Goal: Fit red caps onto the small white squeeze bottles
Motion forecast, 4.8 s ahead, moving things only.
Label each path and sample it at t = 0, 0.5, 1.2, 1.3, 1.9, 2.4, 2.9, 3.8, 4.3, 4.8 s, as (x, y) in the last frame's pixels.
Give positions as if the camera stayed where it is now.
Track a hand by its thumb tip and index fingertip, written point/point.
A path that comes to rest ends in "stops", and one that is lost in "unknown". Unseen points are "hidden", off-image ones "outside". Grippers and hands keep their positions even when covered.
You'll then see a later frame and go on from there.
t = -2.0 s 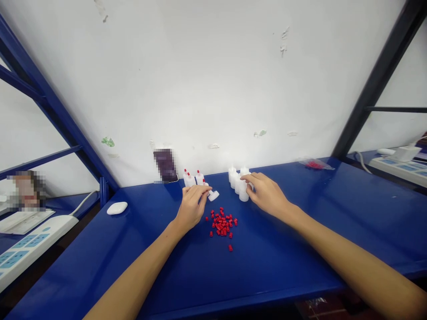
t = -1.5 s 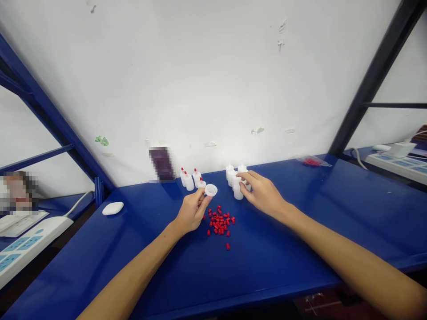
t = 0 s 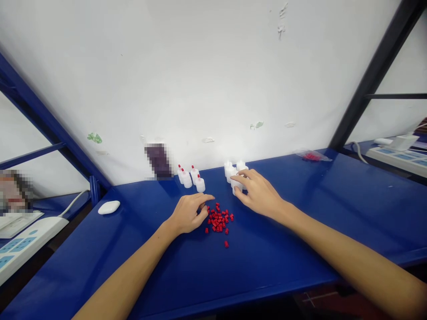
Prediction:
white nozzle lid: (200, 182) (200, 182) (204, 191) (203, 192) (207, 194) (222, 202) (227, 206) (247, 181) (250, 192) (247, 192)
white nozzle lid: (201, 186) (202, 190) (204, 198) (203, 199) (213, 211) stops
white nozzle lid: (201, 189) (202, 195) (205, 203) (205, 204) (215, 216) stops
left hand: (204, 207)/(214, 200) (201, 194)/(205, 179) (197, 193)/(209, 190) (197, 193)/(209, 190) (204, 196)/(211, 190) (210, 206)/(222, 199) (223, 208)/(223, 203) (196, 196)/(196, 203) (206, 206)/(202, 214) (213, 205)/(212, 206)
right hand: (237, 187)/(231, 179) (234, 188)/(227, 180) (225, 210)/(230, 217) (225, 209)/(229, 218) (230, 209)/(229, 209) (223, 210)/(230, 203) (221, 214)/(225, 200) (242, 186)/(245, 190) (256, 190)/(254, 192) (249, 185)/(252, 189)

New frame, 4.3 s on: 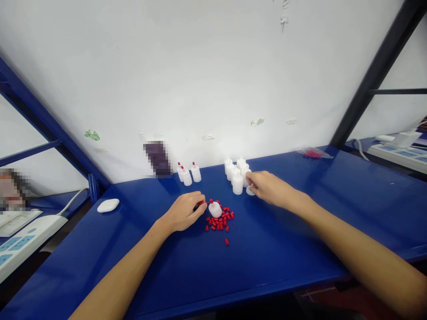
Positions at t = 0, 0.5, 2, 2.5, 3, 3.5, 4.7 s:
white nozzle lid: (215, 208) (215, 209) (226, 210) (251, 180) (250, 180) (248, 185) (250, 175)
white nozzle lid: (216, 213) (216, 213) (216, 213) (216, 213) (216, 213) (218, 214) (208, 211)
left hand: (206, 204)/(202, 212) (213, 202)/(212, 203) (219, 205)/(213, 212) (195, 191)/(195, 198) (211, 208)/(211, 204) (217, 209)/(215, 210) (207, 199)/(205, 209)
right hand: (256, 187)/(254, 189) (250, 182)/(253, 186) (216, 227)/(219, 214) (241, 183)/(246, 187) (255, 185)/(252, 188) (255, 189)/(255, 191) (249, 178)/(248, 178)

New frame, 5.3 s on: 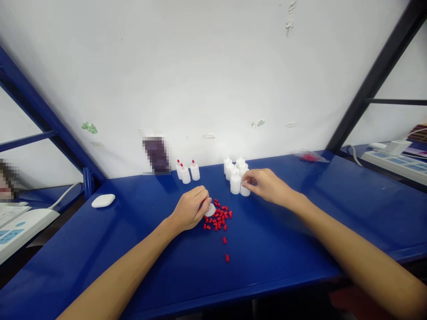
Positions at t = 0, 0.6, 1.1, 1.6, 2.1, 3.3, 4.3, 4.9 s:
white nozzle lid: (209, 210) (247, 273) (233, 224) (225, 207) (225, 204) (249, 182) hidden hidden
white nozzle lid: hidden (187, 173) (187, 173) (187, 173) (187, 173) (187, 173) (211, 189) (221, 204)
left hand: (209, 198)/(206, 207) (244, 251)/(235, 260) (238, 213)/(232, 214) (219, 195)/(220, 204) (223, 204)/(220, 208) (208, 194)/(213, 189) (202, 187)/(213, 181) (220, 202)/(216, 205)
right hand: (246, 183)/(244, 185) (260, 170)/(252, 167) (254, 176)/(252, 177) (228, 209)/(239, 205) (223, 209)/(222, 208) (249, 183)/(247, 182) (223, 208)/(220, 187) (219, 215)/(216, 205)

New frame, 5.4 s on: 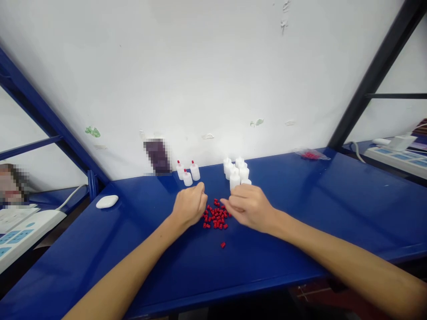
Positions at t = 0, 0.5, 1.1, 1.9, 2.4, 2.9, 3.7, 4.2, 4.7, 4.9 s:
white nozzle lid: (233, 189) (246, 177) hidden hidden hidden hidden hidden hidden hidden hidden
white nozzle lid: (187, 177) (187, 177) (188, 177) (221, 197) (221, 200) (226, 207) (246, 176) hidden hidden hidden
white nozzle lid: hidden hidden hidden (190, 180) (190, 180) (190, 180) (190, 180) (188, 180) (228, 203) (227, 206)
left hand: (205, 194)/(204, 199) (207, 194)/(206, 200) (187, 183)/(191, 171) (213, 197)/(220, 193) (217, 199)/(216, 201) (222, 206)/(213, 209) (203, 195)/(207, 193) (191, 183)/(193, 175) (221, 204)/(228, 198) (222, 208)/(227, 203)
right hand: (223, 201)/(236, 211) (249, 174)/(243, 176) (248, 172)/(241, 165) (222, 205)/(216, 194) (217, 212)/(214, 199) (214, 222)/(223, 209) (248, 175)/(242, 174) (243, 179)/(237, 180) (223, 210)/(220, 195) (223, 212)/(223, 196)

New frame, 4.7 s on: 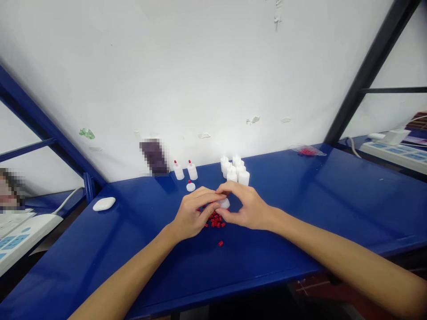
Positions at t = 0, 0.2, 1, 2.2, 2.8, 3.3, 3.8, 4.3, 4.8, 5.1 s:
white nozzle lid: (223, 203) (222, 205) (215, 207) (236, 191) (232, 193) (231, 195) hidden hidden hidden hidden
white nozzle lid: (191, 187) (191, 187) (191, 187) hidden (190, 188) (211, 191) (217, 206) (212, 209) (228, 191) (230, 190)
left hand: (217, 204)/(224, 197) (218, 207)/(223, 202) (207, 201)/(209, 208) (197, 193)/(199, 196) (196, 189)/(196, 183) (206, 194)/(214, 185) (213, 203)/(216, 204) (214, 205)/(210, 211) (200, 195)/(200, 198) (205, 204)/(202, 206)
right hand: (219, 209)/(216, 194) (219, 212)/(218, 196) (217, 198)/(210, 207) (223, 191)/(233, 195) (235, 194)/(231, 191) (221, 201)/(225, 195) (214, 214)/(219, 205) (210, 226)/(214, 211) (225, 191)/(227, 193) (233, 189)/(231, 189)

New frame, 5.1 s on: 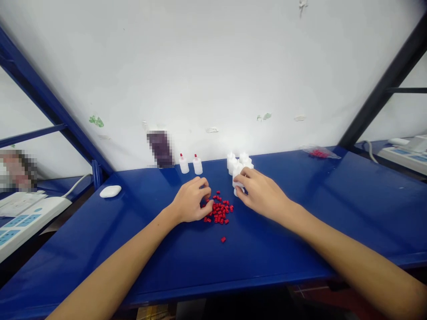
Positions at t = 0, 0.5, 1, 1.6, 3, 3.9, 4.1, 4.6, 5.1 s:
white nozzle lid: (197, 162) (198, 160) (223, 202) (223, 203) hidden hidden hidden hidden hidden
white nozzle lid: (197, 166) (197, 166) (197, 166) (197, 166) (207, 165) (221, 203) (222, 200) (245, 180) hidden
left hand: (210, 198)/(206, 200) (194, 162)/(200, 155) (218, 203)/(223, 199) (220, 204)/(220, 206) (201, 168)/(209, 164) (216, 199)/(214, 205) (220, 202)/(216, 205) (211, 198)/(213, 201) (203, 184)/(206, 175)
right hand: (240, 185)/(237, 185) (236, 186)/(235, 181) (219, 210)/(222, 201) (220, 210)/(215, 207) (233, 190)/(227, 181) (223, 203)/(217, 206) (215, 216)/(220, 205) (243, 179)/(240, 182) (233, 202)/(232, 203)

